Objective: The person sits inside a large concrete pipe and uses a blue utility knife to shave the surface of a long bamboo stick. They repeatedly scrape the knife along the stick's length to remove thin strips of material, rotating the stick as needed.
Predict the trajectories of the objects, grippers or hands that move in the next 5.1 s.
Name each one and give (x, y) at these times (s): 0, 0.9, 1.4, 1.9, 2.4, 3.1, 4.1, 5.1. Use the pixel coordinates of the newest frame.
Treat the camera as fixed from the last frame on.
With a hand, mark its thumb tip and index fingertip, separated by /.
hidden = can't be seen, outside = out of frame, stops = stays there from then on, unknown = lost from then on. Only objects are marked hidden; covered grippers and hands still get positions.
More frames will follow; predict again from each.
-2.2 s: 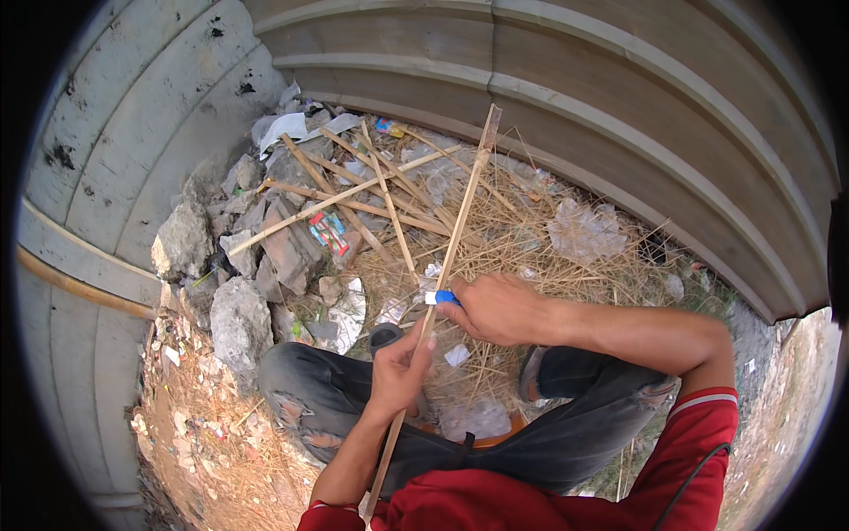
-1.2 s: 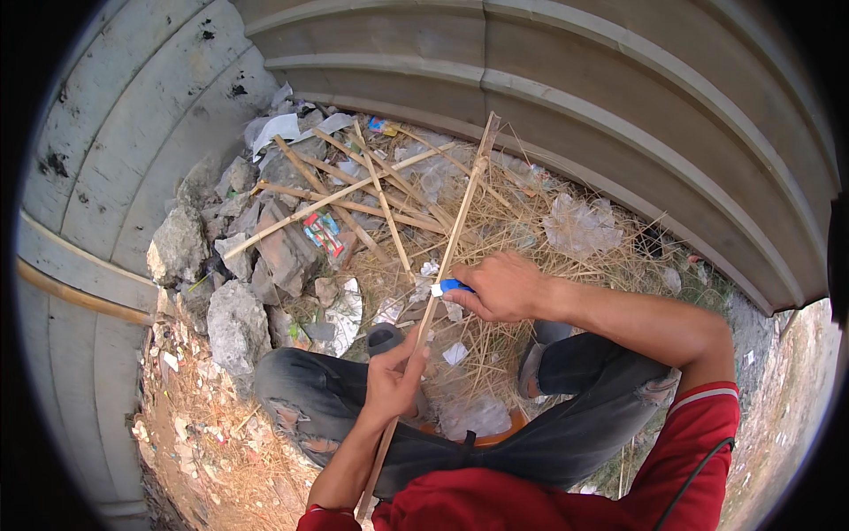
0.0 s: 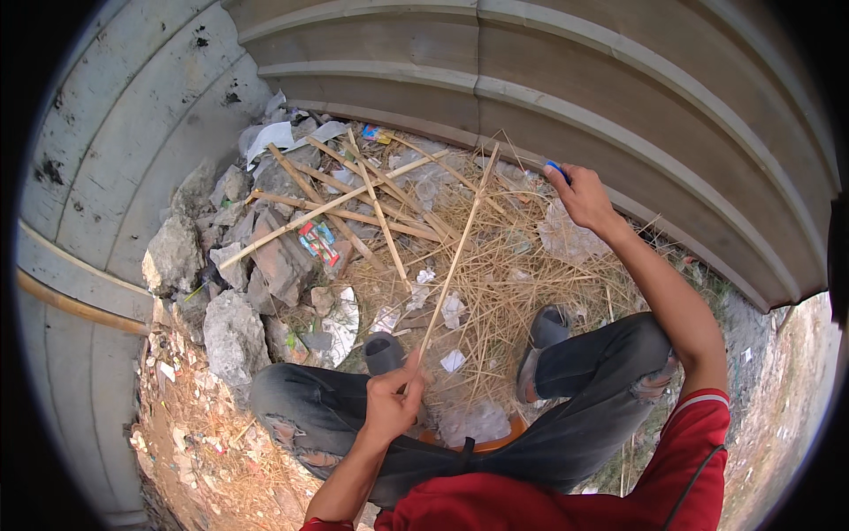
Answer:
long bamboo stick: (435, 316) (463, 320) (430, 320) (424, 316) (423, 323) (417, 317) (257, 259) (535, 356)
blue utility knife: (560, 173) (571, 170) (517, 218) (448, 298) (463, 257) (527, 208) (681, 269) (558, 354)
left hand: (420, 374)/(419, 350) (437, 381)/(434, 358) (433, 356)/(426, 332) (431, 349)/(425, 327) (428, 358)/(421, 336) (416, 368)/(413, 343) (263, 357)/(240, 341) (462, 448)/(488, 407)
right hand: (543, 167)/(556, 185) (539, 161)/(543, 166) (475, 224)/(484, 228) (437, 313)/(459, 304) (451, 278)/(468, 270) (506, 172)/(520, 209) (705, 227)/(694, 205) (554, 314)/(537, 302)

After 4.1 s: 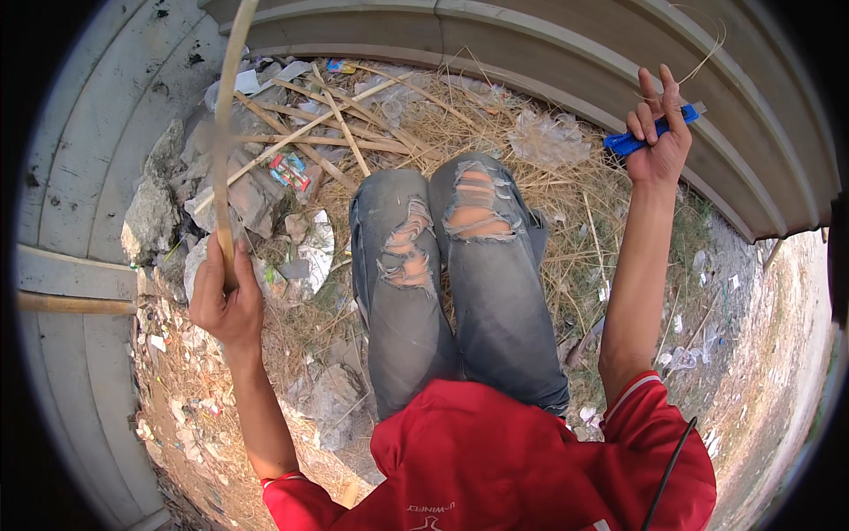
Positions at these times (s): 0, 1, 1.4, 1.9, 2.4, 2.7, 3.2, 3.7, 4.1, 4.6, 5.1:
long bamboo stick: (222, 146) (506, 207) (510, 210) (473, 221) (457, 223) (445, 218) (455, 206) (482, 266) (427, 236) (472, 191) (489, 247)
blue utility knife: (650, 131) (531, 204) (547, 173) (492, 286) (472, 256) (466, 235) (471, 248) (618, 83) (692, 114) (489, 249) (577, 111)
left hand: (227, 249)/(204, 232) (437, 314)/(464, 274) (451, 351)/(441, 312) (447, 312)/(450, 286) (438, 312)/(433, 281) (425, 309)/(434, 284) (431, 298)/(439, 269) (415, 372)/(420, 349) (374, 358)/(374, 336) (450, 289)/(447, 260) (447, 341)/(443, 315)
right hand: (666, 88)/(653, 72) (518, 153)/(500, 149) (524, 123)/(511, 126) (479, 297)/(493, 284) (461, 273)/(487, 253) (456, 256)/(474, 227) (453, 260)/(472, 250) (623, 78)/(630, 103) (687, 109)/(684, 133) (482, 263)/(502, 255) (576, 107)/(586, 133)

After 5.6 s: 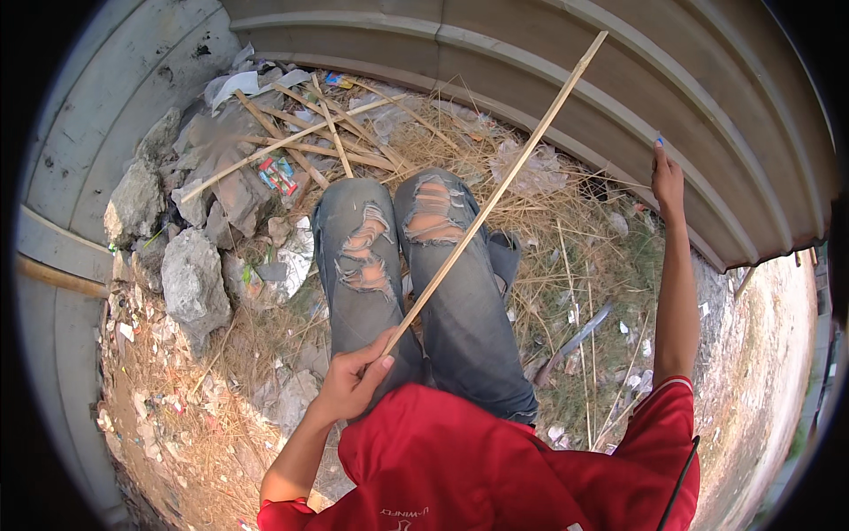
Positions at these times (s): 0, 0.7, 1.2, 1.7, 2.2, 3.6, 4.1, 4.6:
long bamboo stick: (458, 252) (473, 224) (466, 230) (454, 271) (442, 300) (461, 265) (450, 314) (472, 299)
blue utility knife: (661, 145) (513, 182) (474, 254) (589, 138) (658, 137) (482, 268) (683, 171) (613, 180)
left hand: (389, 361)/(393, 333) (430, 321)/(432, 294) (422, 330)/(426, 303) (382, 362)/(388, 337) (353, 390)/(359, 369) (411, 360)/(411, 327) (366, 408)/(368, 385) (385, 387)/(382, 359)
right hand: (659, 144)/(657, 172) (506, 194)/(523, 212) (478, 246)/(498, 250) (577, 138)/(590, 154) (656, 135)/(651, 162) (483, 263)/(505, 269) (682, 166)/(670, 187) (591, 178)/(591, 190)

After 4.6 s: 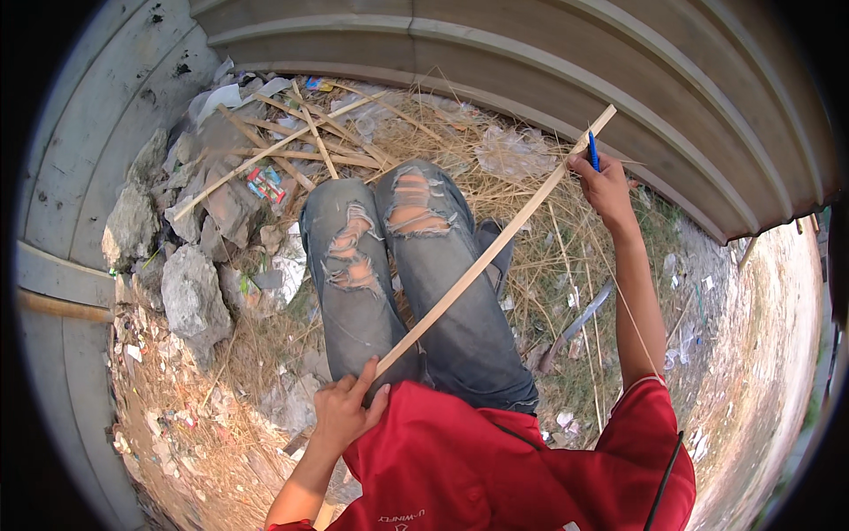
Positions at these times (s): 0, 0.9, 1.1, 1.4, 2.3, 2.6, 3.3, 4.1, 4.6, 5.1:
long bamboo stick: (458, 291) (456, 285) (467, 275) (470, 265) (458, 278) (450, 295) (438, 299) (473, 300) (480, 285) (469, 291)
blue utility knife: (593, 157) (665, 194) (574, 233) (475, 298) (465, 305) (551, 198) (646, 161) (539, 237) (471, 327) (535, 232)
left hand: (381, 387)/(374, 359) (407, 351)/(407, 339) (423, 334)/(420, 325) (438, 312)/(426, 320) (421, 335)/(413, 333) (399, 359)/(390, 353) (335, 392)/(331, 390) (425, 346)/(424, 350) (442, 315)/(448, 340) (420, 342)/(427, 365)
right hand: (570, 157)/(572, 170) (654, 187)/(664, 203) (571, 234)/(574, 253) (468, 305)/(488, 310) (459, 313)/(485, 314) (539, 198)/(554, 222) (644, 157)/(634, 180) (527, 238)/(539, 256) (464, 337)/(488, 335) (510, 252)/(527, 268)

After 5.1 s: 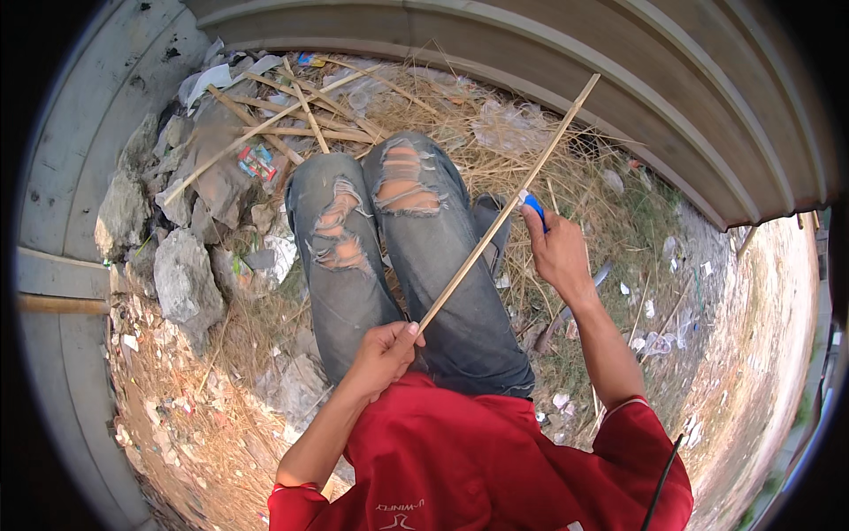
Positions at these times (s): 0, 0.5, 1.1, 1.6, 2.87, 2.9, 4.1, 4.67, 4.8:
long bamboo stick: (464, 269) (462, 266) (444, 280) (442, 284) (464, 275) (463, 273) (461, 260) (457, 263) (452, 278)
blue utility knife: (535, 208) (457, 313) (551, 178) (622, 145) (506, 247) (500, 252) (498, 273) (533, 196) (575, 156)
left hand: (413, 322)/(420, 346) (413, 319)/(421, 343) (358, 364)/(368, 386) (348, 362)/(354, 380) (416, 316)/(418, 331) (421, 311)/(423, 327) (419, 296)/(427, 324) (414, 307)/(421, 331) (399, 327)/(403, 350)
right hand: (508, 229)/(525, 247) (455, 315)/(484, 311) (542, 184)/(559, 200) (625, 139)/(611, 164) (503, 252)/(507, 265) (495, 260)/(502, 272) (487, 282)/(512, 282) (521, 201)/(539, 220) (570, 155)/(579, 182)

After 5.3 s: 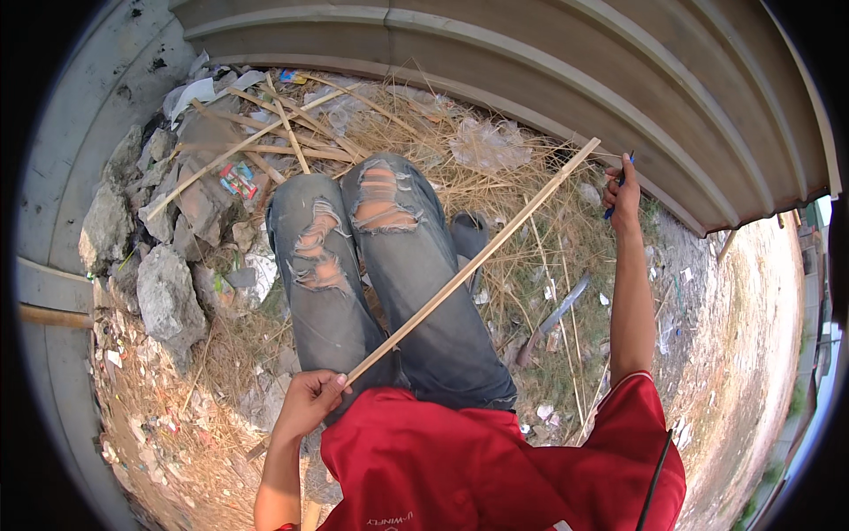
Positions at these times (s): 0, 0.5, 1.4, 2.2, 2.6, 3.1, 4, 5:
long bamboo stick: (436, 301) (431, 305) (428, 304) (424, 299) (411, 296) (405, 306) (431, 295) (421, 294)
blue utility knife: (620, 183) (565, 178) (515, 245) (541, 215) (531, 193) (587, 166) (522, 215) (478, 238)
left hand: (343, 377)/(347, 395) (370, 377)/(364, 375) (362, 369)/(351, 372) (338, 384)/(328, 389) (342, 380)/(330, 385) (319, 393)/(309, 399) (429, 324)/(420, 282) (422, 304)/(426, 268)
right hand: (627, 158)/(606, 173) (545, 176)/(547, 195) (504, 246)/(520, 259) (531, 221)/(544, 230) (523, 204)/(536, 215) (579, 165)/(579, 183) (505, 200)/(500, 207) (465, 248)/(493, 243)

